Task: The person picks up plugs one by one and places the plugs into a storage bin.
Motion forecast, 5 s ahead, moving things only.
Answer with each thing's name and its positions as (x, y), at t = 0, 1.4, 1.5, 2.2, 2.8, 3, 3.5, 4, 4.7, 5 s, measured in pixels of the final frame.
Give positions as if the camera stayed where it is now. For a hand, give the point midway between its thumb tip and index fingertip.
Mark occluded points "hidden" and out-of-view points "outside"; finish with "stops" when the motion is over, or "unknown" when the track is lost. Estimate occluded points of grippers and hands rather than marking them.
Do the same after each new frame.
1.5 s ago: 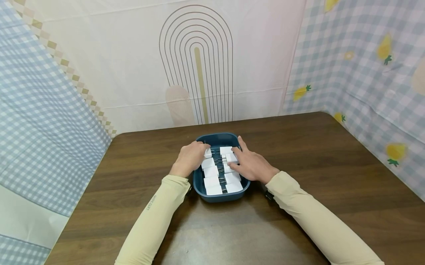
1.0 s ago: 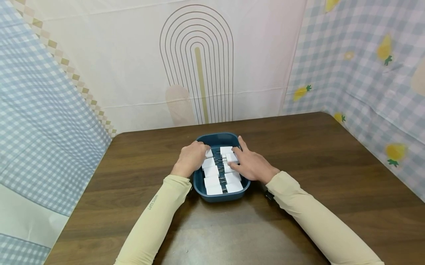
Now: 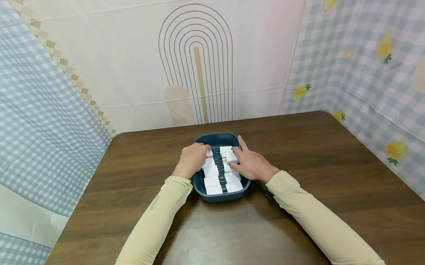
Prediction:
left hand: (209, 153) (210, 153) (210, 153) (210, 153) (210, 153) (211, 153) (212, 157) (206, 154) (196, 152) (191, 165)

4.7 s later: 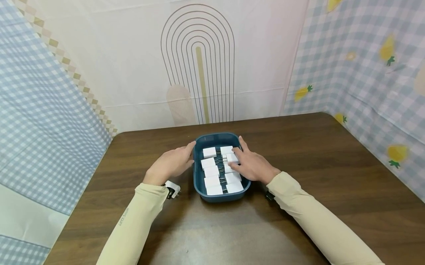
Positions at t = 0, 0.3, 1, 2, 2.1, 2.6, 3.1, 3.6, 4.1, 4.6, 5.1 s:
white plug: (173, 188) (173, 188) (171, 190) (170, 186) (171, 184) (180, 169) (181, 155) (190, 145) (195, 144) (198, 149) (202, 150)
left hand: (197, 152) (192, 165) (182, 179) (180, 181) (182, 180) (183, 167) (183, 155) (194, 143) (197, 144) (199, 150) (203, 150)

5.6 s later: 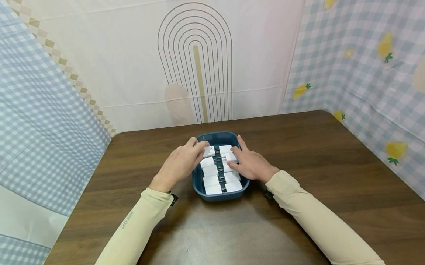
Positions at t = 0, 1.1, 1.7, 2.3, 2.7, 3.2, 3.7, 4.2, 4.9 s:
white plug: (206, 152) (206, 156) (208, 158) (205, 161) (206, 164) (206, 166) (206, 169) (206, 169) hidden
left hand: (208, 150) (209, 156) (214, 157) (211, 161) (211, 164) (210, 167) (210, 169) (210, 170) unknown

